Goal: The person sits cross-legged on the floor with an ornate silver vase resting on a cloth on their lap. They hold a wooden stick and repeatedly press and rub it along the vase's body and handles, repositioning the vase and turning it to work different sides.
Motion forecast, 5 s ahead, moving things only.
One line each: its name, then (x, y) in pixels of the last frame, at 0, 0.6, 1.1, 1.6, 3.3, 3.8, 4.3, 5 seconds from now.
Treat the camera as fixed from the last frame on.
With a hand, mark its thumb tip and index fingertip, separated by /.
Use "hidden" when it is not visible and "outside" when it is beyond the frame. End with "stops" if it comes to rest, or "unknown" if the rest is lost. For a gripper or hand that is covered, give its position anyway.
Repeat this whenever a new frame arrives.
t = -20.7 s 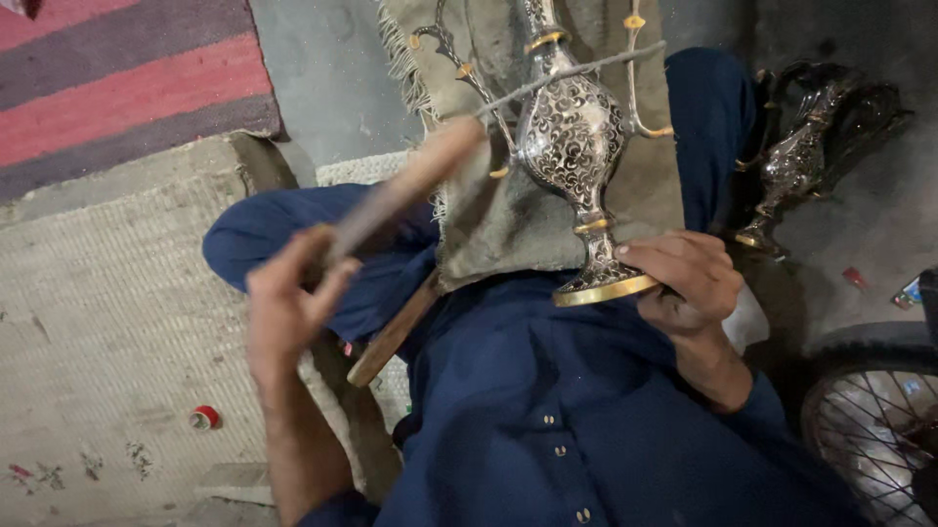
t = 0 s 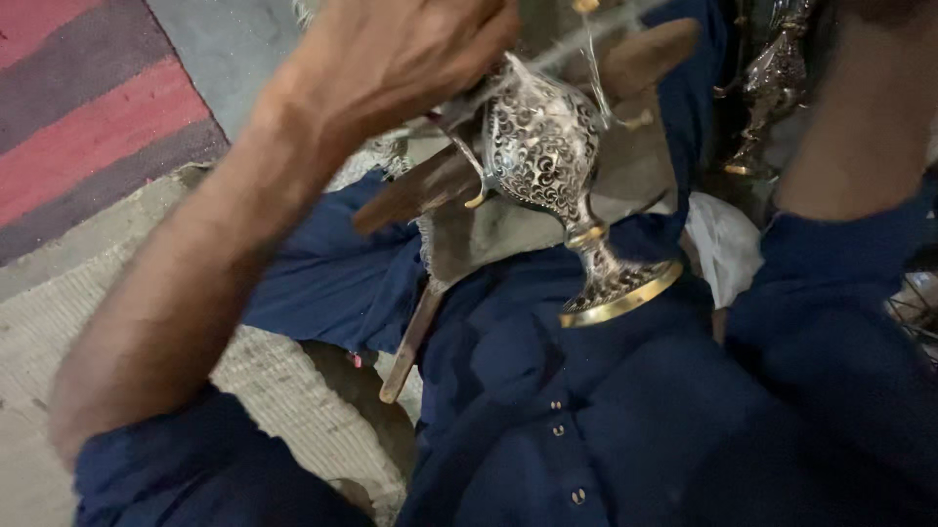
ornate silver vase with two handles: (538, 139) (421, 44) (366, 20) (498, 61) (503, 65) (520, 63) (520, 66) (525, 85)
long brown wooden stick: (412, 341) (412, 341) (412, 341) (412, 341) (412, 341) (412, 341) (412, 341) (435, 292)
gray cord loop: (572, 47) (562, 68) (518, 138) (576, 268) hidden hidden (429, 80) (429, 80)
left hand: (454, 20)/outside (263, 54)/(197, 38) (356, 86)/(312, 29) (489, 82)/(462, 67) (437, 145)/(422, 133) (449, 150)/(440, 141) (411, 269)/(410, 234) (430, 321)/(411, 292)
right hand: (686, 37)/(694, 30) (719, 57)/(713, 47) (586, 167)/(581, 121) (622, 274)/(584, 263) (580, 57)/(580, 46) unknown

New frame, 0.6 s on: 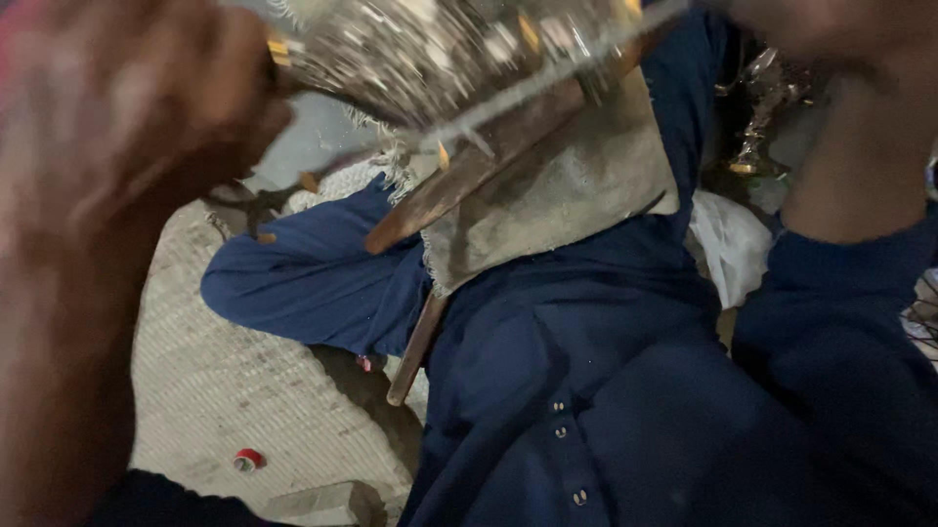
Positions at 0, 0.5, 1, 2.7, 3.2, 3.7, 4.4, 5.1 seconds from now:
ornate silver vase with two handles: (418, 56) (365, 35) (494, 69) (499, 73) (516, 71) (516, 73) (520, 93) (532, 110)
long brown wooden stick: (418, 347) (418, 347) (418, 347) (418, 347) (418, 347) (418, 347) (438, 296) (294, 227)
gray cord loop: (550, 76) (509, 145) (571, 270) hidden hidden (424, 91) stops
left hand: (263, 73)/(202, 61) (351, 100)/(309, 48) (478, 92)/(452, 78) (430, 153)/(416, 143) (443, 158)/(435, 149) (413, 274)/(412, 239) (433, 324)/(415, 296) (364, 268)/(322, 235)
right hand: (707, 60)/(702, 50) (575, 171)/(569, 127) (615, 275)/(578, 264) (574, 63)/(573, 52) unknown

